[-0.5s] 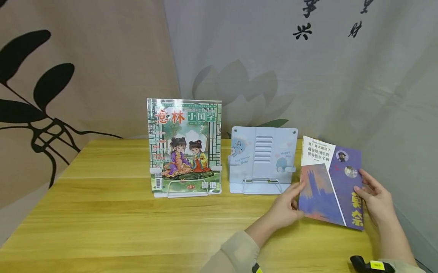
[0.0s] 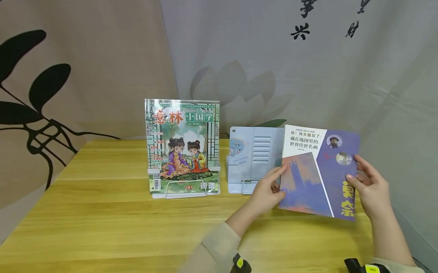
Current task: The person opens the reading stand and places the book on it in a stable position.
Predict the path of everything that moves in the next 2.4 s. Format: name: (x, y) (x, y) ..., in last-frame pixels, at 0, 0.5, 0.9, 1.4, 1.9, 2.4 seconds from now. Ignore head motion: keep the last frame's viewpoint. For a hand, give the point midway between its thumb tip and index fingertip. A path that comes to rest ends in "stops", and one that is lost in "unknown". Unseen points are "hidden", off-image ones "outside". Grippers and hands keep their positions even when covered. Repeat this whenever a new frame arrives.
purple and white book: (319, 172) (294, 152) (278, 133) (268, 127) (265, 136) (262, 145)
left hand: (282, 178) (258, 143) (244, 121) (236, 116) (235, 122) (234, 132)
right hand: (345, 165) (321, 146) (305, 126) (292, 118) (287, 127) (285, 134)

